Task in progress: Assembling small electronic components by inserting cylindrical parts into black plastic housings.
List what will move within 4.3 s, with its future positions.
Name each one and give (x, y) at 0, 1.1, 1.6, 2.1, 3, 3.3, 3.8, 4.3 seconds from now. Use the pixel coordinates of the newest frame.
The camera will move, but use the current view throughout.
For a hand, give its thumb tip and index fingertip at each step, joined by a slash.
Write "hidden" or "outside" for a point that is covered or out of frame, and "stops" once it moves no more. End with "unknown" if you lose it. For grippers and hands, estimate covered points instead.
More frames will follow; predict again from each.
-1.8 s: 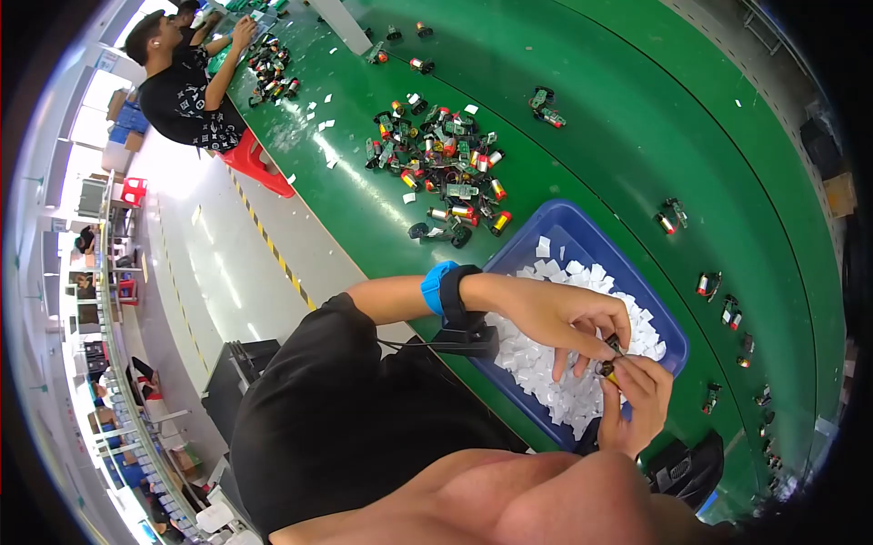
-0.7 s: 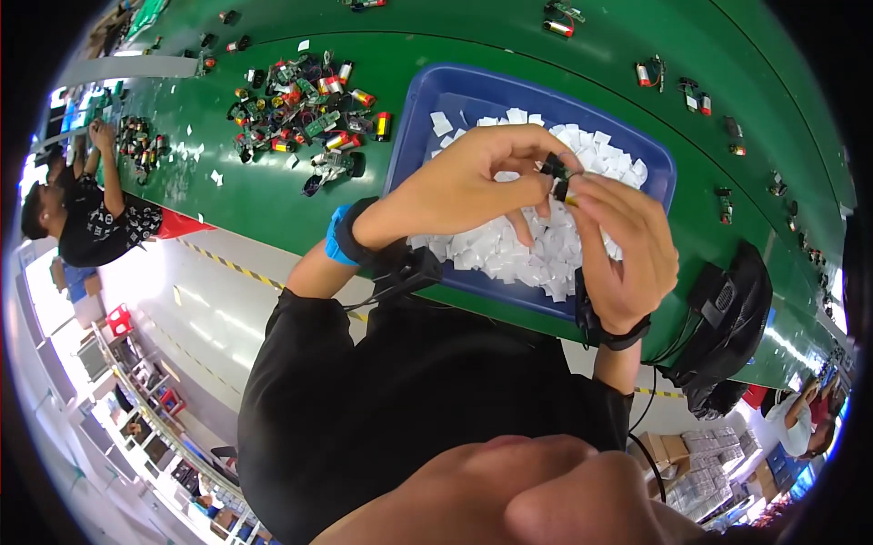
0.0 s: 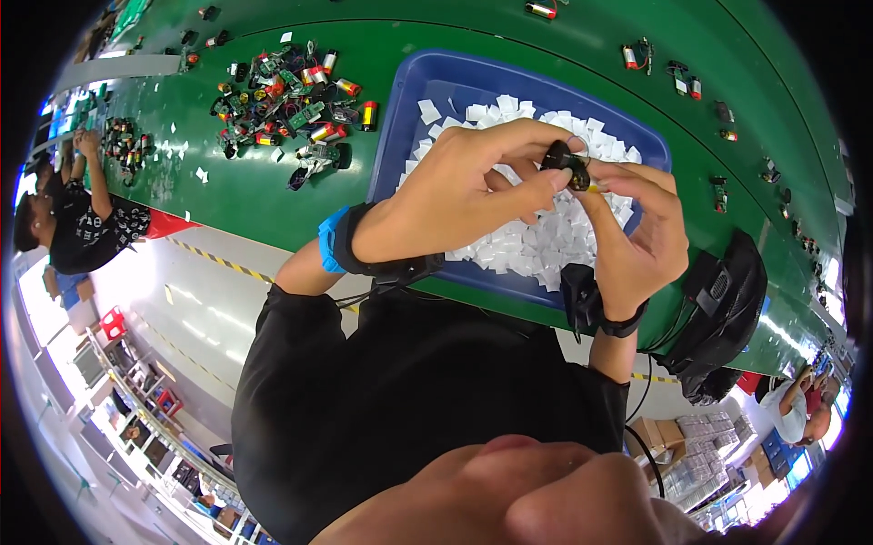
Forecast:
circuit board assembly with cylindrical battery: (569, 166) (594, 166) (596, 179) (583, 184) (386, 20) (342, 0) stops
circuit board assembly with cylindrical battery: (542, 8) (542, 8) (542, 8) (542, 8) outside (541, 46) (606, 188) (598, 140)
left hand: (546, 180)/(573, 147) (553, 174)/(572, 131) (552, 183)/(586, 153) (555, 186)/(577, 157) outside (538, 62)/(532, 25) (574, 194)/(579, 174) (569, 173)/(564, 146)
right hand: (580, 186)/(610, 175) (579, 198)/(598, 180) (594, 186)/(584, 173) (586, 191)/(574, 179) (578, 193)/(579, 173) (602, 179)/(613, 155) (599, 196)/(613, 188) (595, 171)/(605, 164)

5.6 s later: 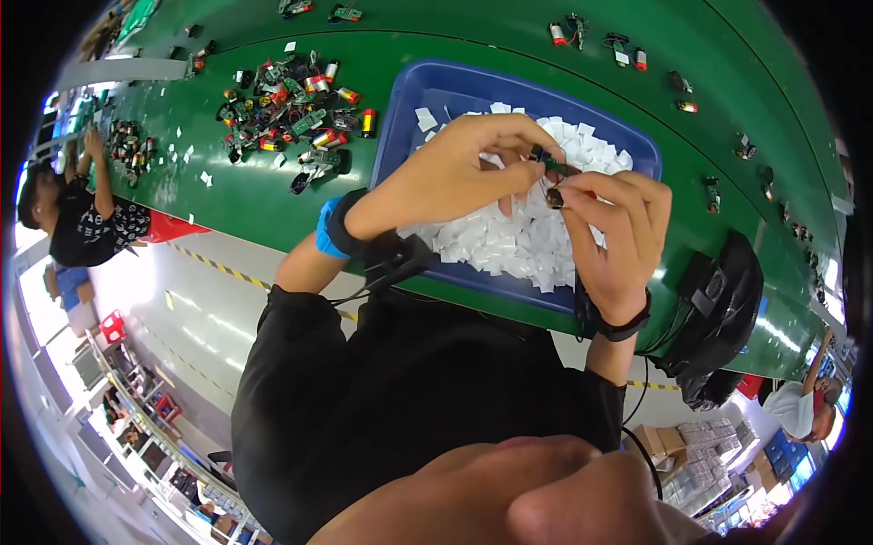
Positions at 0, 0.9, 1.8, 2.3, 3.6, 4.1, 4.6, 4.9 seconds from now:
circuit board assembly with cylindrical battery: (552, 174) (553, 189) (581, 177) (578, 190) (357, 24) stops
circuit board assembly with cylindrical battery: (566, 31) (566, 31) (566, 31) (566, 31) (579, 122) (576, 162) (563, 184) (563, 197)
left hand: (538, 183)/(557, 177) (532, 203)/(567, 176) (556, 189)/(565, 143) (556, 194)/(580, 166) (576, 103)/(598, 95) (536, 138)/(550, 122) (543, 186)/(547, 169) (536, 188)/(550, 180)
right hand: (575, 197)/(579, 193) (561, 205)/(582, 209) (573, 206)/(612, 185) (581, 202)/(606, 167) (604, 169)/(619, 150) (586, 193)/(597, 177) (575, 201)/(590, 159) (565, 211)/(576, 193)

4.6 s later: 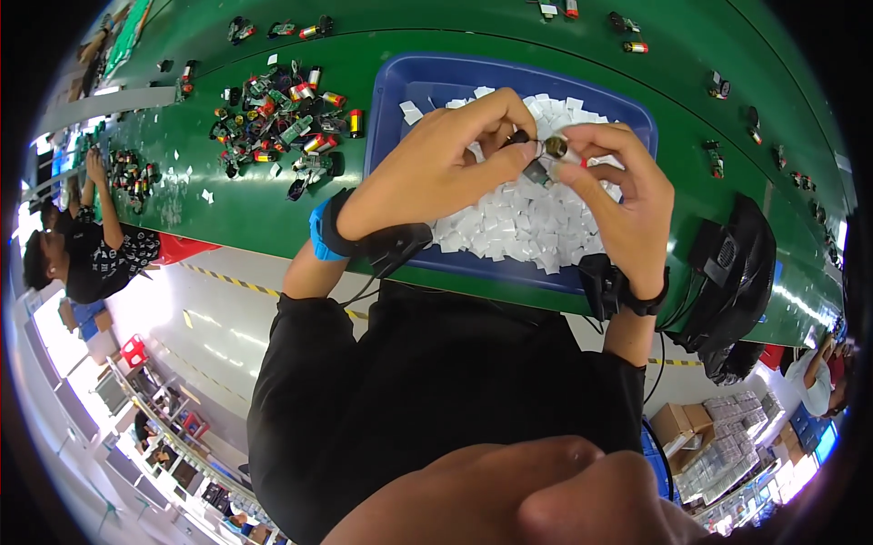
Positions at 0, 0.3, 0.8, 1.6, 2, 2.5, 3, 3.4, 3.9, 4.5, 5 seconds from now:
circuit board assembly with cylindrical battery: (542, 153) (544, 167) (532, 160) (536, 144) (546, 141) (555, 152) (530, 103) (489, 76) (433, 46) (366, 19) (366, 19)
circuit board assembly with cylindrical battery: (557, 8) (557, 8) (557, 8) (557, 8) hidden hidden hidden hidden hidden (564, 130) (551, 153)
left hand: (527, 160)/(530, 143) (522, 164)/(535, 154) (530, 140)/(551, 133) (543, 177)/(560, 134) (538, 165)/(555, 125) (539, 167)/(561, 129) (529, 129)/(527, 98) outside outside (550, 125)/(554, 89) (518, 161)/(529, 137)
right hand: (563, 172)/(573, 127) (555, 184)/(562, 163) (550, 182)/(555, 178) (567, 164)/(566, 155) (573, 164)/(596, 136) (570, 164)/(569, 153) (563, 171)/(583, 151) (541, 300)/(578, 267) (558, 190)/(564, 162) (564, 149)/(568, 103) (549, 175)/(567, 139)

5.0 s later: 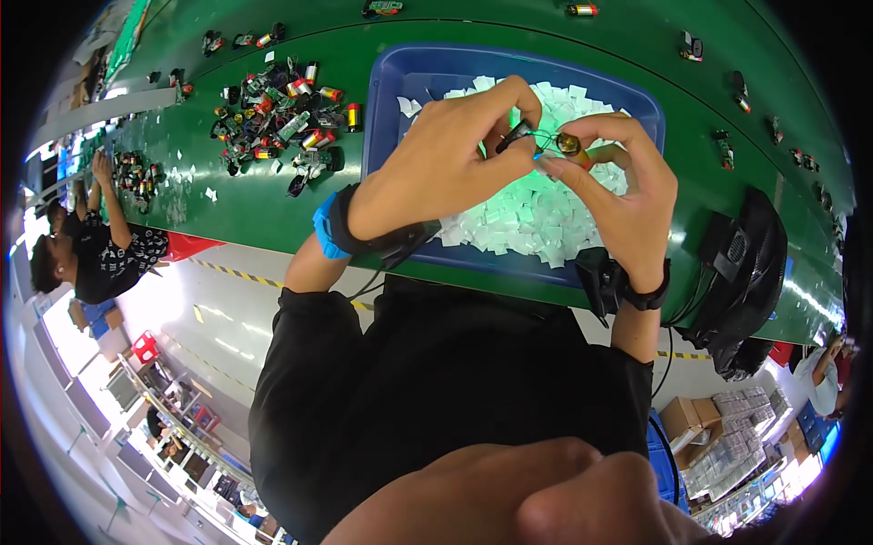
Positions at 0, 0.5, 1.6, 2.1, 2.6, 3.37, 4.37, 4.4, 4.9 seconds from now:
circuit board assembly with cylindrical battery: (548, 142) (537, 116) (542, 147) (534, 131) (536, 134) (545, 130) outside outside outside
circuit board assembly with cylindrical battery: (582, 10) (582, 10) (582, 10) (582, 10) (582, 10) (582, 10) (582, 10) (582, 10) (545, 17)
left hand: (518, 150)/(528, 125) (531, 138)/(538, 127) (532, 146)/(543, 148) (519, 145)/(548, 121) (523, 161)/(550, 125) (532, 146)/(545, 107) outside outside (556, 28)/outside
right hand: (550, 164)/(567, 126) (566, 140)/(587, 122) (567, 161)/(570, 141) (559, 168)/(549, 140) (569, 155)/(556, 124) (559, 153)/(567, 131) (548, 154)/(546, 115) (543, 155)/(540, 116) (587, 126)/(600, 92)

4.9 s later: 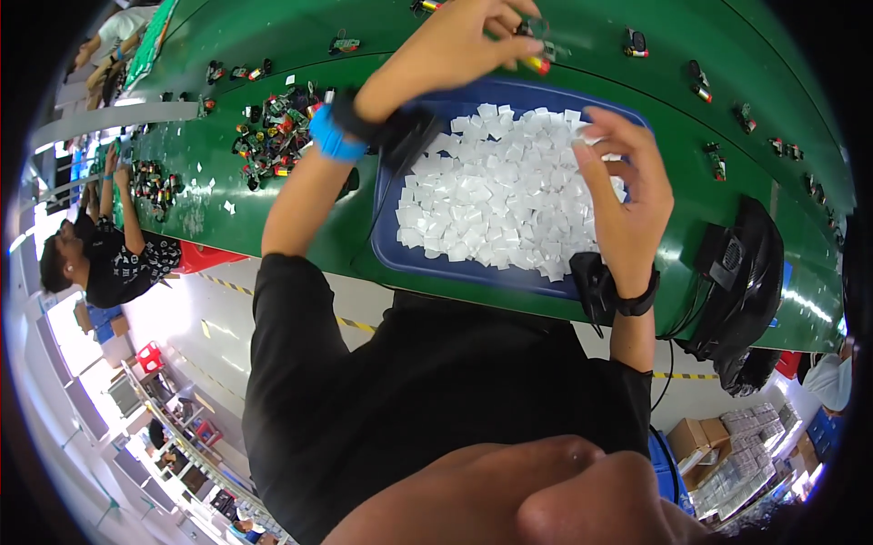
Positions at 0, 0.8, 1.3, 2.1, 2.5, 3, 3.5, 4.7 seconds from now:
circuit board assembly with cylindrical battery: (536, 48) (529, 129) (531, 140) (520, 181) (524, 161) (539, 165) (536, 158) hidden
left hand: (548, 56)/(546, 11) (519, 157)/(528, 140) (515, 148)/(518, 135) (510, 156)/(520, 153) (506, 166)/(538, 162) (517, 187)/(544, 154) (527, 173)/(540, 131) (471, 56)/(465, 34)
right hand: (576, 145)/(587, 113) (553, 170)/(555, 150) (561, 176)/(560, 157) (543, 192)/(542, 180) (548, 188)/(548, 177) (553, 173)/(553, 156) (546, 174)/(558, 154) (790, 333)/(799, 290)

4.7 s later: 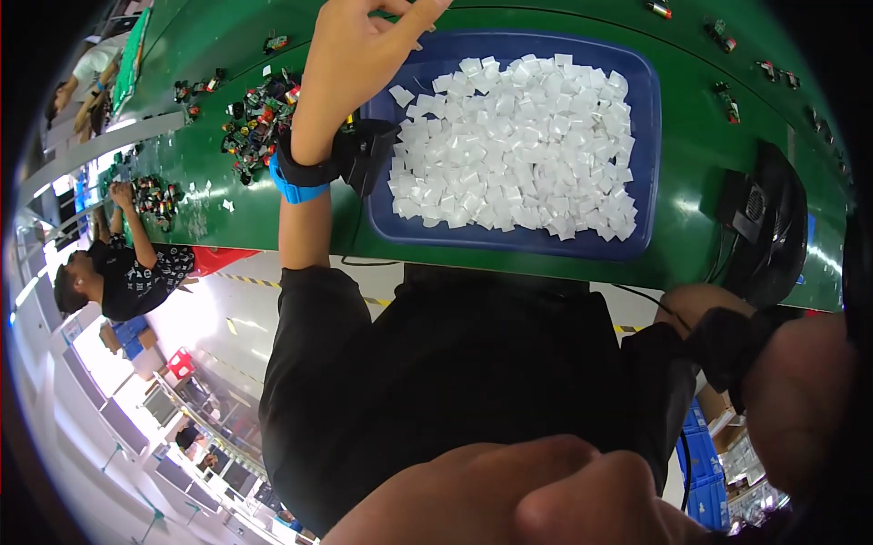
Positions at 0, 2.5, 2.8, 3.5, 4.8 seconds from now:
circuit board assembly with cylindrical battery: hidden hidden hidden outside (561, 33)

